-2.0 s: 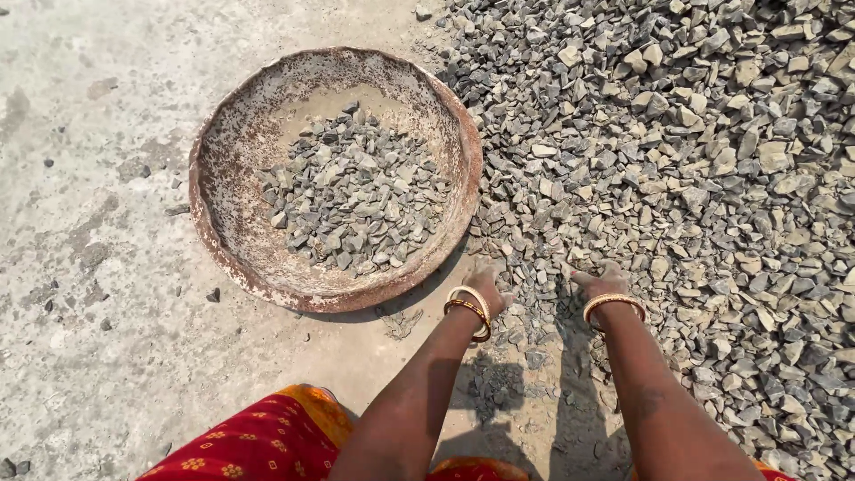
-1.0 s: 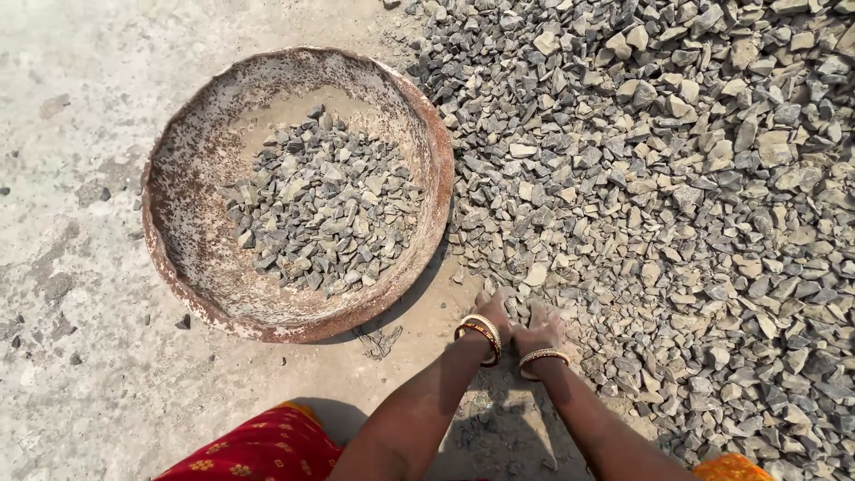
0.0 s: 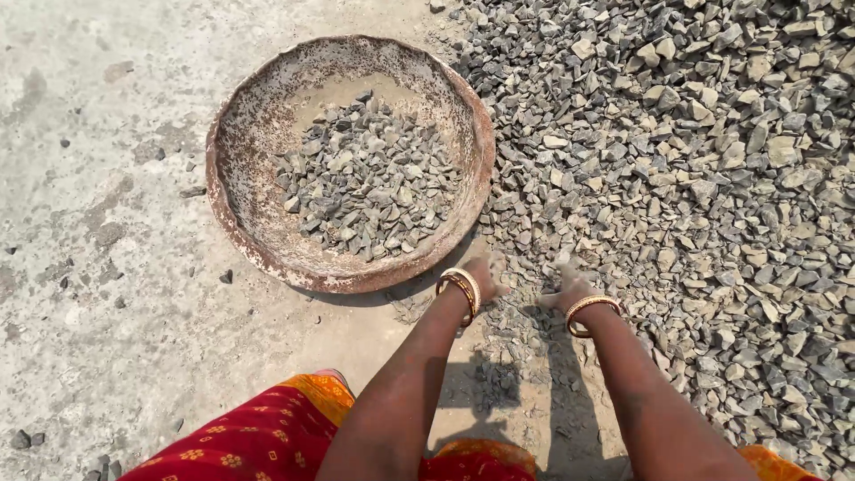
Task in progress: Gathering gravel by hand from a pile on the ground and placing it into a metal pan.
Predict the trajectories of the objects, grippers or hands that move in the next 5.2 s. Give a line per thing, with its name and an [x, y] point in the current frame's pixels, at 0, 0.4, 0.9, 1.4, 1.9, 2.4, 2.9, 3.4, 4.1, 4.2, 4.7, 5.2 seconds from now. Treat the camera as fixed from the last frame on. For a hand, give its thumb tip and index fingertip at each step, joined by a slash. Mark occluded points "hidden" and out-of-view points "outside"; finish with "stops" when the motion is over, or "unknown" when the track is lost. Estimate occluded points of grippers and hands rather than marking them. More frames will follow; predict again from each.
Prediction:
handful of gray gravel: hidden [514, 332] [525, 306] [431, 201] hidden hidden hidden hidden hidden hidden hidden hidden
handful of gray gravel: hidden hidden hidden hidden hidden hidden hidden hidden hidden hidden [551, 301] [525, 251]
left hand: [510, 293]/[501, 258] [482, 314]/[482, 295] [511, 321]/[509, 291] [406, 184]/[359, 163] [509, 342]/[503, 302] [521, 338]/[508, 295] [507, 325]/[485, 285] [516, 336]/[494, 296] [507, 286]/[477, 257] [519, 288]/[490, 255] [554, 290]/[532, 270] [517, 226]/[521, 221]
right hand: [534, 302]/[561, 264] [526, 362]/[546, 324] [520, 325]/[543, 294] [460, 198]/[478, 145] [663, 339]/[715, 358] [684, 372]/[686, 413] [624, 327]/[642, 331] [591, 319]/[583, 328] [650, 332]/[626, 342] [639, 326]/[631, 352] [575, 288]/[572, 291] [548, 224]/[537, 226]

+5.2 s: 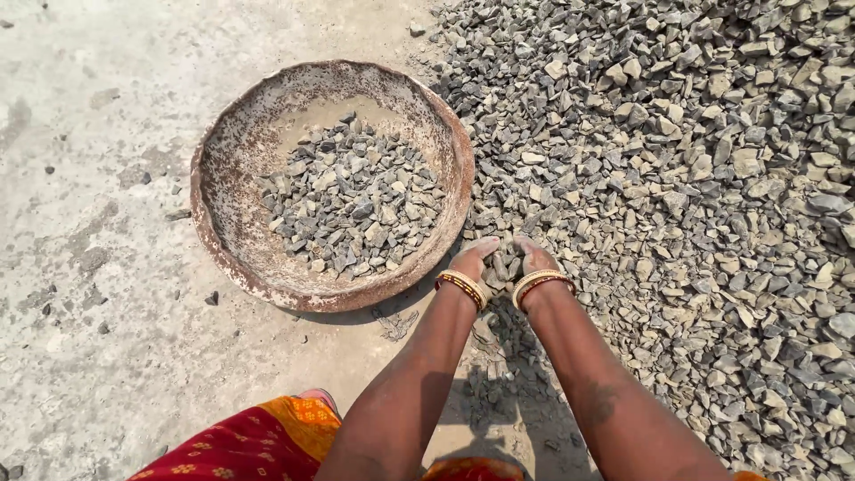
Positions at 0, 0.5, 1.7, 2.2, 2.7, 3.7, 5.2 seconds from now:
left hand: [494, 241]/[499, 236] [481, 232]/[473, 230] [495, 293]/[500, 301] [398, 137]/[363, 129] [493, 284]/[468, 261] [526, 279]/[522, 268] [467, 341]/[467, 305]
right hand: [523, 239]/[514, 241] [570, 258]/[567, 265] [523, 294]/[514, 297] [546, 152]/[545, 152] [608, 317]/[598, 305] [569, 289]/[551, 285] [549, 356]/[577, 340]

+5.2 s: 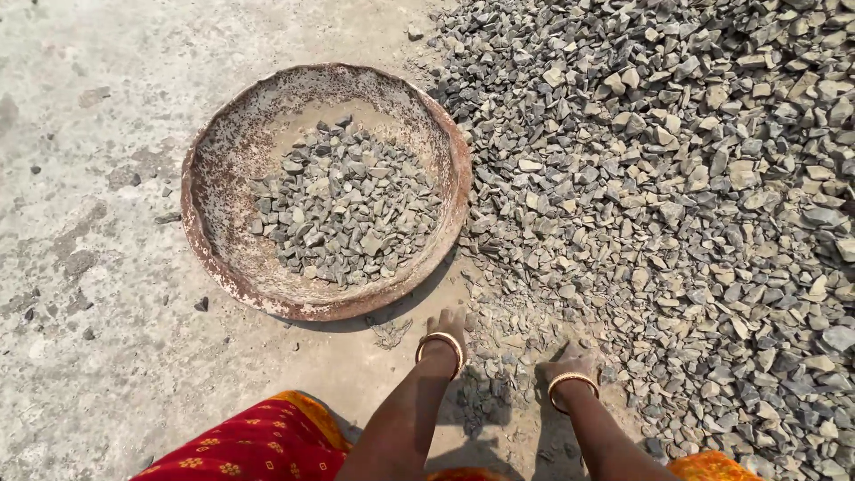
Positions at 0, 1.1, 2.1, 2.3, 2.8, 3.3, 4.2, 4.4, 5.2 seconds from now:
handful of gray gravel: [505, 358] [496, 269] hidden hidden hidden hidden hidden hidden hidden
handful of gray gravel: hidden hidden [497, 370] [495, 370] [501, 309] hidden hidden hidden hidden
handful of gray gravel: hidden hidden hidden hidden hidden hidden [503, 355] [515, 316] hidden
left hand: [464, 352]/[464, 316] [494, 289]/[505, 253] [467, 378]/[474, 336] [482, 380]/[484, 339] [495, 334]/[496, 297] [489, 287]/[476, 255] [494, 376]/[480, 339] [509, 331]/[494, 289] [494, 325]/[489, 287]
right hand: [544, 366]/[570, 350] [497, 281]/[498, 254] [502, 391]/[519, 353] [487, 392]/[509, 348] [499, 328]/[509, 301] [509, 286]/[523, 267] [499, 371]/[524, 351] [515, 334]/[531, 316] [532, 331]/[543, 339]

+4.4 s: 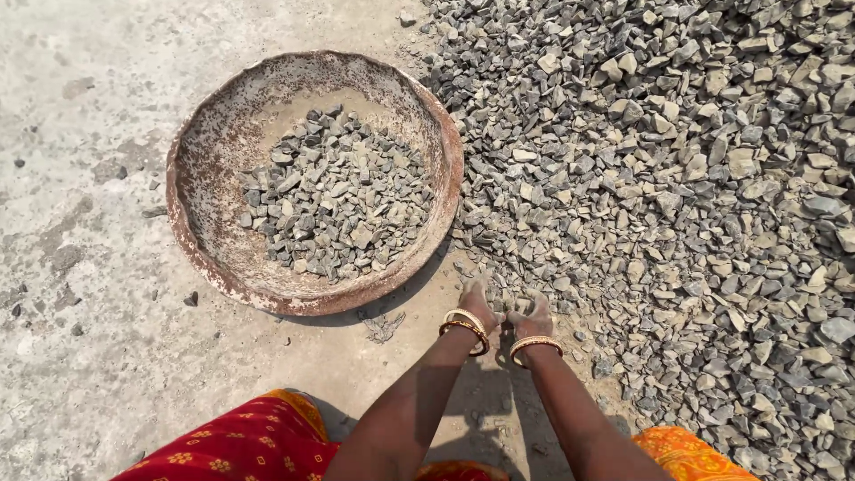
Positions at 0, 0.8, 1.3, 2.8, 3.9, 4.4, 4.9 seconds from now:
handful of gray gravel: hidden hidden hidden hidden [531, 329] [522, 326] [359, 209]
left hand: [499, 315]/[484, 274] [484, 310]/[481, 272] [499, 298]/[502, 282] [481, 290]/[447, 262] [510, 309]/[495, 293] [510, 307]/[514, 298] [315, 183]/[296, 172]
right hand: [506, 319]/[523, 301] [525, 317]/[535, 324] [520, 290]/[501, 293] [564, 313]/[554, 325] [564, 321]/[544, 305] [549, 307]/[536, 305] [484, 227]/[483, 222]

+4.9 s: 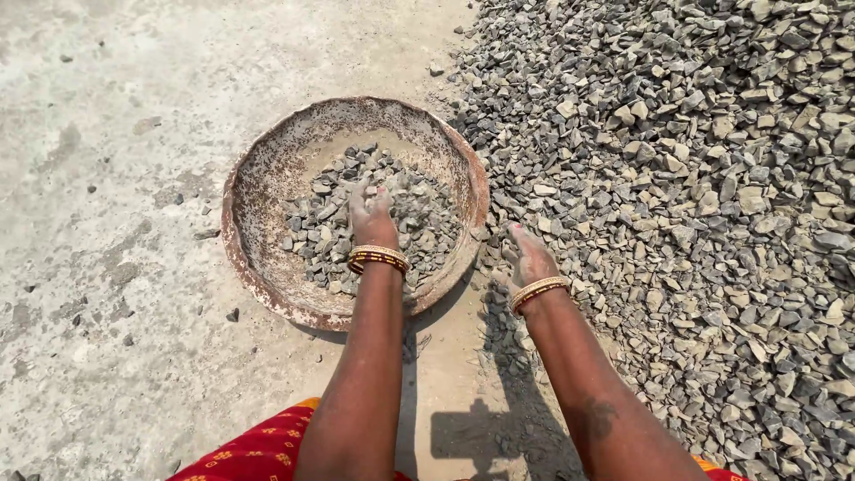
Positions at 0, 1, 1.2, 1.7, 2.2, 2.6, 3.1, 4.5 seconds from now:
handful of gray gravel: hidden [549, 322] [557, 327] [551, 318] [385, 216] hidden hidden hidden
left hand: [384, 188]/[367, 180] [534, 288]/[506, 267] [546, 309]/[524, 287] [542, 295]/[548, 292] [450, 198]/[444, 191] [499, 325]/[482, 301] [522, 328]/[505, 312] [486, 362]/[491, 331]
right hand: [517, 227]/[515, 226] [587, 324]/[571, 323] [578, 323]/[560, 315] [563, 298]/[552, 297] [568, 232]/[562, 235] [567, 348]/[579, 349] [546, 343]/[531, 343] [537, 410]/[555, 368]

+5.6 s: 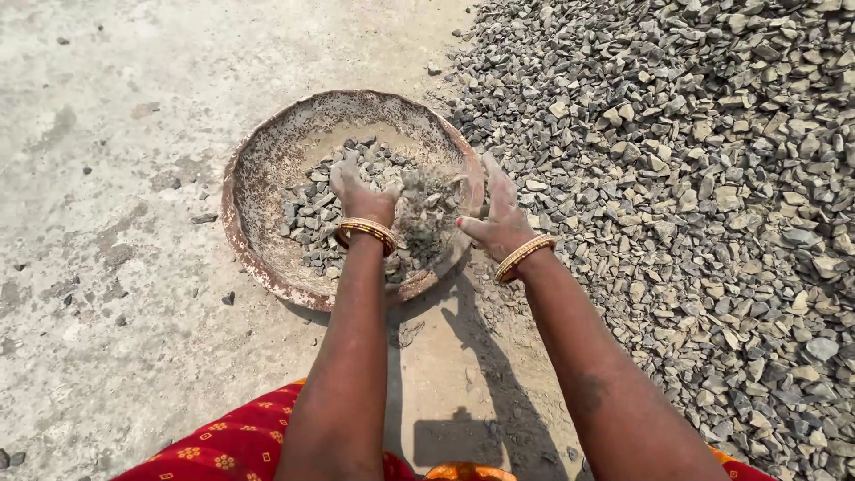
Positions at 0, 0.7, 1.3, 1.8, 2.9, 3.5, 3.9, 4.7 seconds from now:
handful of gray gravel: hidden hidden [524, 335] [513, 291] hidden hidden hidden hidden
left hand: [393, 193]/[352, 152] [468, 329]/[469, 302] [510, 334]/[503, 301] [507, 290]/[516, 278] [496, 320]/[476, 287] [515, 313]/[497, 297] [515, 290]/[523, 290] [465, 357]/[464, 356]
right hand: [457, 222]/[485, 162] [550, 400]/[560, 382] [513, 355]/[543, 349] [516, 302]/[525, 289] [555, 340]/[561, 345] [549, 323]/[538, 325] [539, 283]/[533, 283] [526, 372]/[558, 336]

